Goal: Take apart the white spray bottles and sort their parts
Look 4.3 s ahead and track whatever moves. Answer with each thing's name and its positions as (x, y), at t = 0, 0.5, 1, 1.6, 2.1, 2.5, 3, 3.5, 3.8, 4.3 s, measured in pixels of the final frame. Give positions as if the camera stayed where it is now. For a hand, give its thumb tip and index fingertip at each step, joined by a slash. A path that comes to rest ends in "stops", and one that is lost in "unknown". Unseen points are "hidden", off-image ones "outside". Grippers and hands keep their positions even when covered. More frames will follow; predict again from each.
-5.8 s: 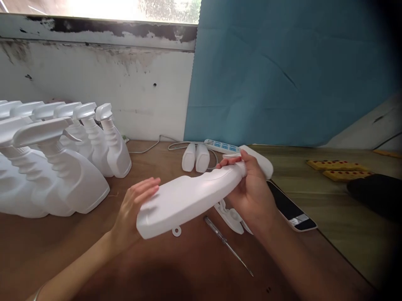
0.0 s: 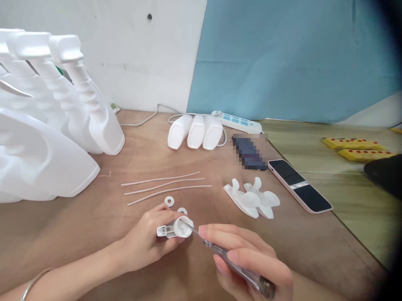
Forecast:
white trigger spray head: (177, 227) (178, 231) (177, 228) (178, 231) (177, 230) (177, 227) (168, 217) (167, 216) (183, 205) (244, 209)
clear-handled screwdriver: (223, 255) (218, 221) (211, 210) (216, 205) (213, 206) (208, 211) (216, 202) (221, 214) (209, 245) hidden
white ring washer: hidden hidden hidden hidden hidden (184, 227) (197, 211) hidden hidden hidden
left hand: (179, 234)/(190, 231) (179, 235)/(187, 233) (179, 235)/(185, 235) (180, 236)/(185, 236) (178, 233)/(188, 230) (178, 231)/(187, 229) (173, 222)/(179, 214) (172, 220)/(175, 210) (189, 211)/(192, 204) (245, 223)/(242, 200)
right hand: (217, 251)/(232, 268) (215, 231)/(223, 221) (209, 215)/(219, 207) (220, 204)/(232, 198) (217, 192)/(221, 194) (214, 197)/(217, 202) (229, 192)/(231, 193) (223, 217)/(234, 212) outside (207, 284)/(205, 288)

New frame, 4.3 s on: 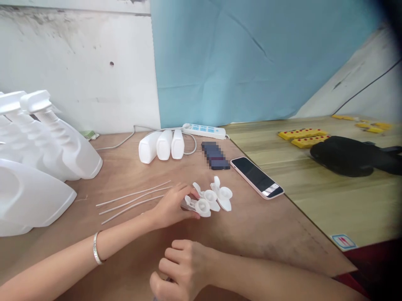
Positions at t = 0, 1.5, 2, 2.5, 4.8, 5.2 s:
clear-handled screwdriver: hidden (155, 207) (165, 227) stops
white ring washer: hidden (146, 228) (143, 235) (140, 243) (145, 240) (145, 240)
white ring washer: (146, 213) (146, 213) (144, 216) (139, 231) (136, 233) (136, 233)
white ring washer: (154, 220) (154, 220) (151, 227) (146, 237) stops
white plastic bottle: (77, 153) (77, 147) (80, 146) (87, 144) (115, 157) (135, 150)
white trigger spray head: (36, 102) (45, 101) (49, 101) (60, 99) (290, 74) (266, 80)
thin plastic dip tube: hidden hidden hidden hidden (181, 173) (170, 194)
left hand: (201, 218)/(198, 198) (96, 168)/(79, 170) (93, 166)/(84, 166) (95, 164)/(88, 165) (114, 161)/(101, 157) (128, 147)/(127, 145)
right hand: (163, 277)/(162, 281) (169, 224)/(159, 208) (135, 253)/(130, 223) (142, 249)/(129, 236) (264, 77)/(266, 112) (227, 91)/(242, 118)

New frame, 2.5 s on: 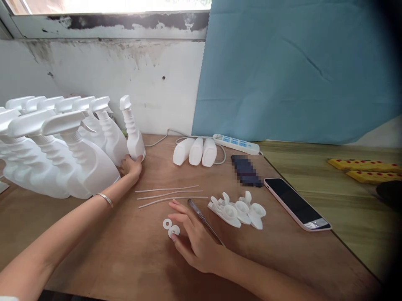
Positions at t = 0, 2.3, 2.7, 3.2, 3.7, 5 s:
white plastic bottle: (134, 140) (155, 154) (170, 151) (172, 150) stops
white trigger spray head: (125, 103) (364, 112) (336, 114) (333, 116) (246, 135) (109, 224)
thin plastic dip tube: hidden (228, 179) (219, 194) (218, 195) (231, 220) (176, 188)
left hand: (137, 158)/(131, 157) (155, 158)/(145, 153) (167, 148)/(166, 146) (167, 151)/(167, 149) (163, 151)/(159, 145) (170, 265)/(177, 252)
right hand: (178, 236)/(170, 221) (337, 114)/(338, 142) (299, 121)/(313, 143) (294, 123)/(308, 143) (240, 164)/(236, 164) (149, 191)/(137, 192)

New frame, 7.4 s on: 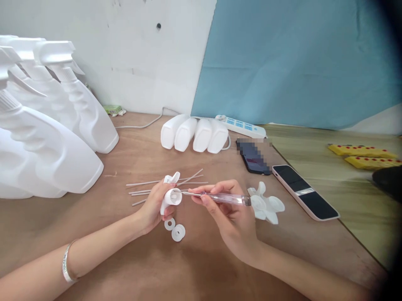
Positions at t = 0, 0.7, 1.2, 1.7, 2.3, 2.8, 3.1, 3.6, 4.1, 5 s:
clear-handled screwdriver: (214, 196) (215, 212) (217, 202) (208, 196) (210, 234) (208, 240) (212, 239) (217, 241) (209, 238) (204, 235)
white trigger spray head: (171, 193) (170, 198) (173, 203) (175, 207) (178, 193) (221, 178) (240, 180) (240, 185) stops
white ring washer: hidden hidden hidden (179, 215) (175, 228) stops
white plastic bottle: (58, 152) (58, 152) (58, 152) (58, 152) (58, 152) (58, 152) (58, 152) (58, 152) (77, 168) (178, 162)
white trigger spray head with tube: (8, 69) (8, 69) (8, 69) (8, 69) hidden hidden hidden hidden outside (83, 82)
left hand: (177, 183)/(175, 188) (177, 190)/(180, 192) (183, 195)/(182, 197) (187, 200)/(185, 203) (189, 191)/(179, 187) (224, 167)/(222, 177) (255, 171)/(248, 177) (246, 169)/(246, 171) (92, 99)/(62, 48) (66, 54)/(38, 4)
right hand: (206, 198)/(215, 195) (208, 213)/(219, 211) (209, 203)/(218, 199) (207, 190)/(212, 193) (213, 219)/(215, 221) (199, 246)/(202, 248) (203, 242)/(205, 244) (206, 239)/(210, 244) (201, 236)/(191, 216) (210, 176)/(194, 166)

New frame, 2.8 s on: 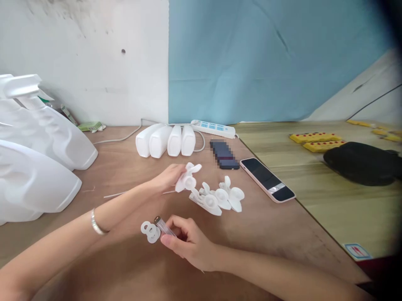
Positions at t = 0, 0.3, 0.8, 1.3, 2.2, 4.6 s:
white trigger spray head: (188, 178) (207, 177) (210, 182) stops
white plastic bottle: (35, 182) (35, 182) (35, 182) (39, 190) (131, 170) (215, 70)
left hand: (188, 168)/(188, 177) (217, 168)/(213, 174) (207, 167)/(210, 168) (51, 127)/(19, 92) (13, 105)/outside (30, 139)/(30, 153)
right hand: (161, 240)/(167, 242) (164, 236)/(170, 238) (166, 232)/(173, 237) (170, 232)/(161, 216) (161, 178)/(158, 170) (211, 105)/(264, 42)

